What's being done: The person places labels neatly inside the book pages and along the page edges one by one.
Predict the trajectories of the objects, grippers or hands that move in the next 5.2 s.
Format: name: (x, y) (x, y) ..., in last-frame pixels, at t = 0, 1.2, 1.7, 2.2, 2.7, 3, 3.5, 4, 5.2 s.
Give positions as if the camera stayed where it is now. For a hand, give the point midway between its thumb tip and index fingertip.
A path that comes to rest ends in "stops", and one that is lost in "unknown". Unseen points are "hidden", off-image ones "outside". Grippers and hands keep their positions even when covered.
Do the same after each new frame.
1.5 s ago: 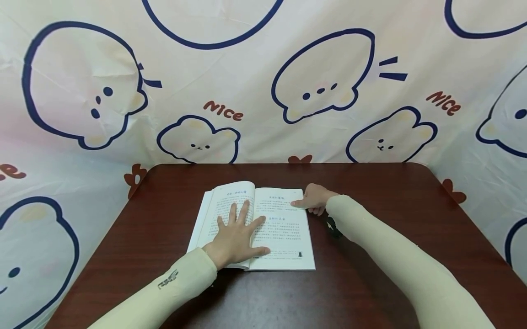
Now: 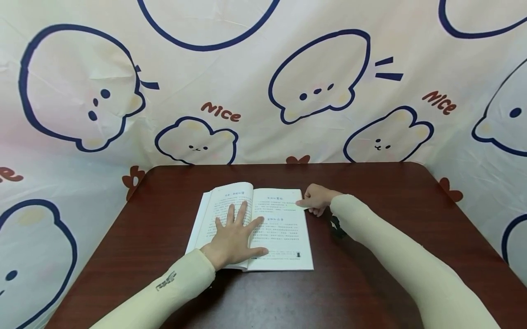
right hand: (298, 206) (298, 208) (298, 207) (300, 205) (306, 200) (311, 199) (316, 202) (320, 208) (334, 224)

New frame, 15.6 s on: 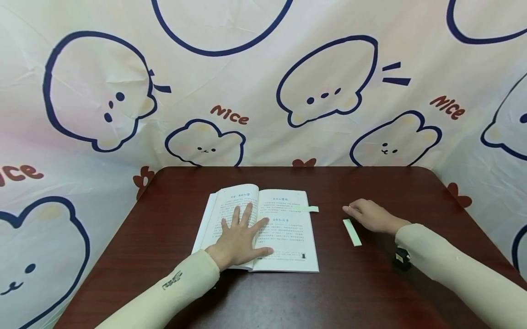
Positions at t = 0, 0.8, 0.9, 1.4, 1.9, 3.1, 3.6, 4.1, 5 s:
pale green sticky label strip: hidden hidden (341, 210) (336, 207) (334, 205) (329, 213) (323, 219) (316, 217) (308, 226)
right hand: (340, 214) (336, 207) (333, 207) (332, 210) (328, 210) (324, 212) (321, 217) (313, 219) (304, 228)

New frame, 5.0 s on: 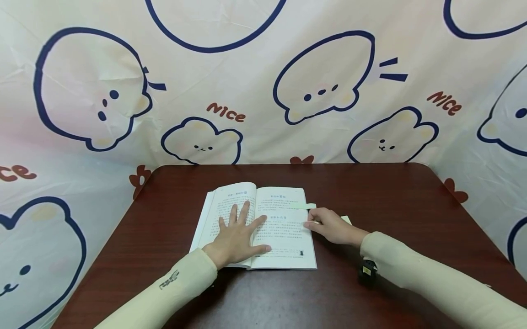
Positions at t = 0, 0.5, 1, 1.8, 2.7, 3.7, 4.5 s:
right hand: (302, 226) (296, 228) (294, 229) (293, 230) (294, 229) (292, 227) (291, 224)

